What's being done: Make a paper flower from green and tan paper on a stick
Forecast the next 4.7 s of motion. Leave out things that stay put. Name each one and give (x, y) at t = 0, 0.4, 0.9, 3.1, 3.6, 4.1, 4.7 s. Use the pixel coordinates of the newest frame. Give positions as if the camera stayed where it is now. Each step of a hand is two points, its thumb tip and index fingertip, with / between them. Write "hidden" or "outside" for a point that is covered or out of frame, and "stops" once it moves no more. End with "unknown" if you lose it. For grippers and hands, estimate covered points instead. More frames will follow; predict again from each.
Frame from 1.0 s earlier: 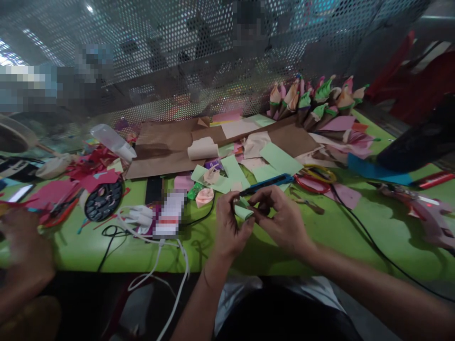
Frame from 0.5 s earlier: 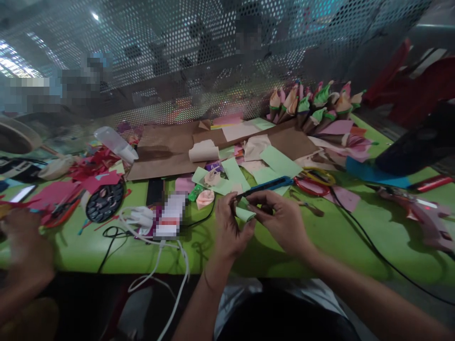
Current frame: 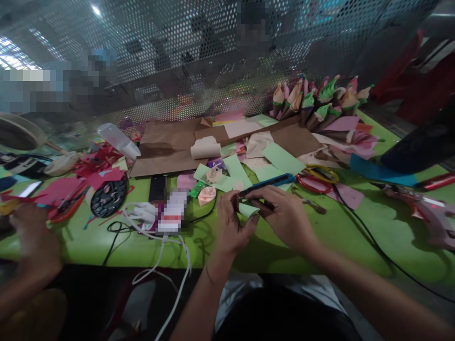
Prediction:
left hand: (255, 215)/(240, 193) (254, 217)/(240, 194) (256, 219)/(241, 196) (233, 201)/(239, 193) (234, 201)/(243, 195) (238, 207)/(242, 200) (259, 221)/(244, 199)

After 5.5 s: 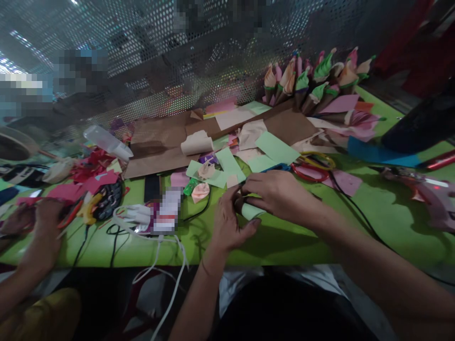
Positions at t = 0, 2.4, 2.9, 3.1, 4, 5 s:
green and tan paper flower: (250, 209) (227, 193) (226, 195) (225, 196) (225, 200) (227, 205)
right hand: (246, 196)/(247, 198) (240, 196)/(237, 201) (242, 196)/(235, 198) (239, 198)/(233, 199) (235, 198)/(233, 195) (238, 196)/(234, 199)

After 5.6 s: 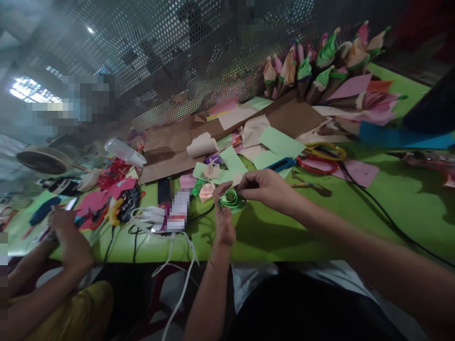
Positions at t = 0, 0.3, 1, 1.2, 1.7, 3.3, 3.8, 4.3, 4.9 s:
pink hot glue gun: (435, 165) (435, 165) (435, 165) (435, 165) (435, 165) (452, 169) (404, 151) (291, 198) (276, 201)
right hand: (240, 196)/(240, 197) (234, 190)/(242, 194) (239, 195)/(235, 197) (240, 196)/(234, 201) (242, 195)/(237, 200) outside (371, 185)/(378, 183) (285, 216)/(287, 214) (273, 218)/(269, 206)

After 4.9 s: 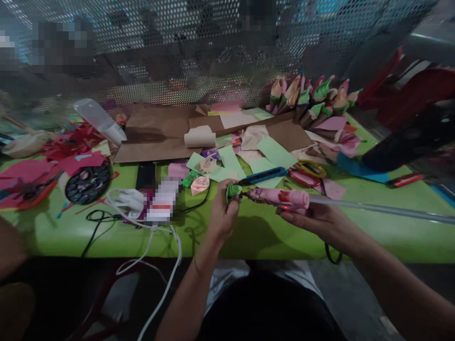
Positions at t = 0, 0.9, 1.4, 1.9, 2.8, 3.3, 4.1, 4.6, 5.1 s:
pink hot glue gun: (284, 199) (284, 199) (283, 200) (282, 200) (291, 197) (409, 194) (398, 203) stops
right hand: (277, 215)/(267, 205) (276, 215)/(263, 201) (277, 216)/(265, 200) (277, 215)/(265, 201) (283, 211)/(279, 211) (398, 196)/(391, 206) (259, 200)/(247, 203) (244, 196)/(236, 201) (250, 194)/(243, 199)

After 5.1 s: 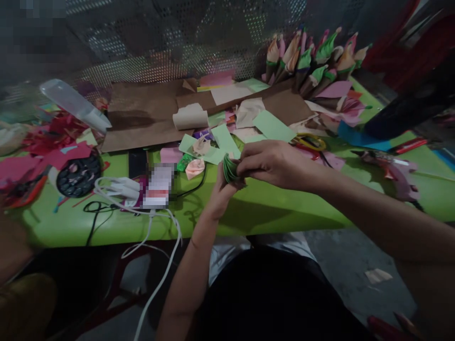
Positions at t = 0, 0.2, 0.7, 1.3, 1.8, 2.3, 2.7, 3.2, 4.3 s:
green and tan paper flower: (232, 170) (232, 170) (232, 169) (230, 170) (227, 170) (228, 171) (229, 172) (234, 177) (239, 184)
left hand: (240, 182)/(236, 164) (238, 184)/(237, 164) (237, 182)/(236, 166) (236, 183)/(233, 165) (235, 182)/(232, 163) (235, 184)/(233, 165) (236, 185)/(234, 165) (243, 188)/(236, 164) (242, 195)/(238, 167)
right hand: (244, 172)/(238, 179) (246, 170)/(239, 178) (249, 168)/(239, 172) (246, 168)/(242, 174) (256, 163)/(243, 166) (255, 169)/(240, 173) (255, 168)/(240, 170) (250, 167)/(245, 169) (250, 170)/(248, 173)

